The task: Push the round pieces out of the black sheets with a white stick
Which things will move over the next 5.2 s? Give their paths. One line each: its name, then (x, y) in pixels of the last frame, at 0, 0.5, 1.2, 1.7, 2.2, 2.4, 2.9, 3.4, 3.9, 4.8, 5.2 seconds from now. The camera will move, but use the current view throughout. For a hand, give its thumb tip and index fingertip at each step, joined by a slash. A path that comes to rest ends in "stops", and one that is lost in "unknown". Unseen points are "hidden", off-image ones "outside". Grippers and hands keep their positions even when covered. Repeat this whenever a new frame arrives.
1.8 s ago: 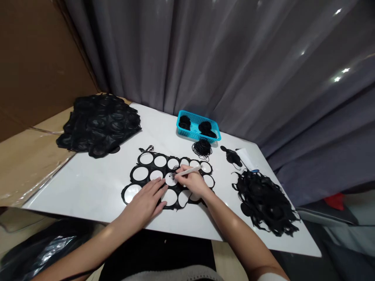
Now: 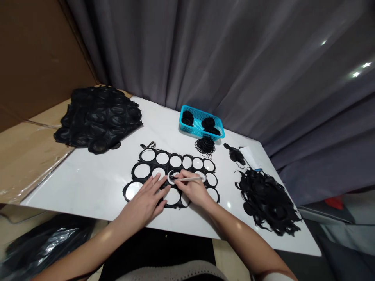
white stick: (189, 180) (186, 182) (214, 150) (215, 155) (214, 163) (215, 164) (215, 164) (187, 156) (180, 166) (220, 129) (197, 142)
black sheet with round holes: (171, 183) (171, 182) (173, 179) (182, 180) (183, 182) (183, 182) (176, 181) (174, 177) stops
bunch of thin black rings: (174, 177) (173, 177) (199, 151) (193, 162) (190, 168) (192, 166) (195, 168) (185, 151) (182, 155) (209, 132) (180, 146)
left hand: (164, 199)/(171, 187) (164, 199)/(172, 187) (162, 197)/(171, 187) (182, 172)/(183, 152) (189, 157)/(190, 144) (185, 159)/(188, 146) (175, 166)/(176, 159) (161, 168)/(168, 161) (163, 177)/(171, 167) (162, 178)/(170, 168) (155, 173)/(157, 164)
right hand: (175, 181)/(179, 186) (174, 184)/(178, 188) (206, 145)/(209, 150) (198, 160)/(207, 162) (201, 171)/(207, 170) (207, 171)/(209, 171) (205, 165)/(207, 166) (173, 159)/(178, 161) (172, 166)/(171, 168) (209, 127)/(209, 129) (181, 142)/(188, 144)

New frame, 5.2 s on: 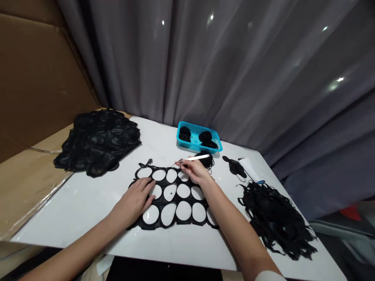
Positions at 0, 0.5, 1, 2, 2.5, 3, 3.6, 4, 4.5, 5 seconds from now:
white stick: (196, 158) (173, 170) (170, 177) (180, 147) (155, 172) (152, 185) (152, 185) (181, 140) (177, 164) (180, 174)
black sheet with round holes: (176, 197) (175, 196) (174, 197) (175, 197) (172, 198) stops
bunch of thin black rings: (180, 164) (163, 174) (162, 175) (168, 156) (149, 168) (148, 168) (150, 167) (173, 141) (161, 173) (167, 181)
left hand: (155, 194)/(158, 183) (153, 197)/(157, 184) (153, 197)/(156, 184) (150, 196)/(153, 184) (144, 197)/(145, 184) (144, 197)/(145, 185) (144, 197)/(146, 185) (142, 195)/(145, 185) (151, 176)/(155, 163) (149, 199)/(152, 189)
right hand: (180, 160)/(188, 161) (160, 180)/(165, 180) (159, 181)/(161, 184) (166, 154)/(172, 154) (144, 180)/(149, 179) (143, 183)/(147, 186) (147, 178)/(145, 180) (173, 140)/(176, 143) (162, 170)/(167, 169) (164, 181)/(172, 181)

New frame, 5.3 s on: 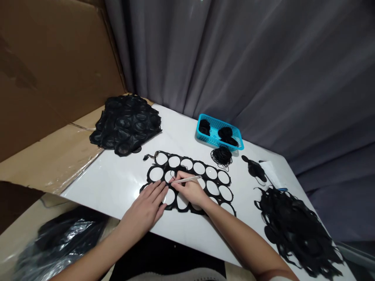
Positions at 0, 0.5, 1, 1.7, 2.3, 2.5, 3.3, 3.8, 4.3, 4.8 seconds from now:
white stick: (187, 180) (184, 185) (196, 164) (198, 172) (205, 178) (210, 173) (210, 177) (207, 185) (202, 167) (187, 177)
bunch of thin black rings: (175, 176) (174, 176) (182, 166) (173, 177) (182, 185) (185, 176) (184, 180) (182, 193) (145, 196) (152, 187)
left hand: (166, 203)/(171, 189) (164, 201)/(170, 188) (164, 201)/(169, 186) (174, 178)/(176, 159) (191, 196)/(194, 173) (190, 188)/(191, 170) (185, 178)/(183, 185) (183, 203)/(194, 176) (148, 192)/(153, 182) (153, 198)/(169, 185)
right hand: (172, 184)/(178, 186) (172, 186)/(175, 189) (181, 166)/(190, 169) (183, 177)/(192, 178) (190, 187)/(198, 186) (196, 175)/(201, 176) (195, 180)/(201, 182) (194, 198)/(197, 197) (184, 174)/(187, 178) (172, 181)/(176, 183)

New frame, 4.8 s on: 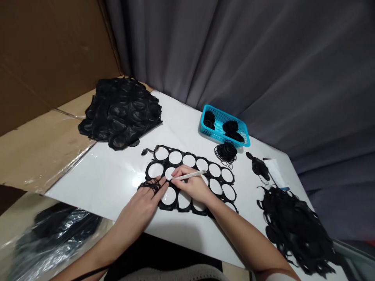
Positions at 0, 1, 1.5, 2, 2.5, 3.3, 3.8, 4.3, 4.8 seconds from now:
white stick: (190, 176) (189, 176) (298, 192) (314, 193) (238, 160) (186, 180) (207, 141) (172, 174) (167, 187)
bunch of thin black rings: (151, 185) (149, 183) (142, 179) (124, 177) (151, 185) (151, 186) (150, 186) (132, 188) (138, 187)
single thin black ring: hidden (178, 160) (268, 178) (279, 178) (263, 168) (243, 155) stops
left hand: (152, 197)/(169, 183) (149, 196)/(166, 182) (151, 191)/(165, 177) (137, 182)/(145, 170) (147, 199)/(167, 186) (152, 197)/(169, 187) (149, 198)/(169, 188) (140, 199)/(153, 186) (142, 199)/(155, 186)
right hand: (173, 180)/(177, 182) (182, 165)/(179, 166) (275, 179)/(279, 189) (285, 175)/(287, 183) (219, 156)/(220, 161) (171, 181)/(176, 186) (204, 140)/(201, 142) (157, 181)/(161, 183) (155, 184)/(156, 187)

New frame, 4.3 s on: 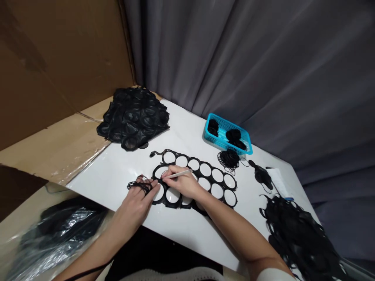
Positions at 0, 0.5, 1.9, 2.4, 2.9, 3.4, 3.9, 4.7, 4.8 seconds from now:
white stick: (178, 175) (173, 186) (200, 182) (200, 207) (190, 200) (189, 199) (179, 219) (254, 159) (248, 158)
black sheet with round holes: (193, 181) (193, 180) (195, 185) (199, 189) (197, 187) (195, 186) stops
bunch of thin black rings: (140, 186) (146, 185) (142, 182) (157, 220) (145, 201) (145, 201) (146, 201) (144, 199) (145, 199)
left hand: (146, 197)/(159, 186) (149, 197)/(161, 186) (161, 192)/(165, 183) (162, 219)/(169, 208) (159, 213)/(167, 199) (155, 214)/(165, 201) stops
right hand: (163, 180)/(167, 182) (161, 183)/(163, 185) (183, 200)/(191, 197) (183, 226)/(190, 218) (174, 200)/(177, 206) (173, 200)/(177, 206) (174, 200)/(169, 200) (243, 155)/(243, 157) (238, 155)/(238, 157)

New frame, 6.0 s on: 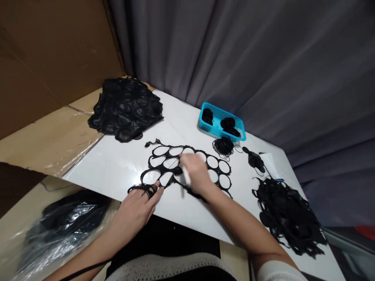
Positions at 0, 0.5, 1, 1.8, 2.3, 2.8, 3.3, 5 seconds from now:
white stick: (186, 173) (194, 155) (170, 187) (165, 199) (227, 150) (241, 165) (250, 163) (200, 182)
bunch of thin black rings: (144, 190) (137, 201) (126, 197) (127, 196) (125, 191) (204, 179) (208, 170) hidden
left hand: (152, 200)/(162, 189) (144, 211)/(159, 202) (140, 206)/(152, 193) (140, 206)/(150, 193) (139, 203)/(147, 192) (213, 163)/(215, 175) (216, 158)/(217, 162) unknown
right hand: (182, 165)/(178, 164) (177, 159)/(184, 160) (154, 190)/(159, 195) (152, 198)/(152, 200) (213, 146)/(214, 151) (224, 168)/(224, 170) (237, 161)/(236, 165) (199, 174)/(199, 177)

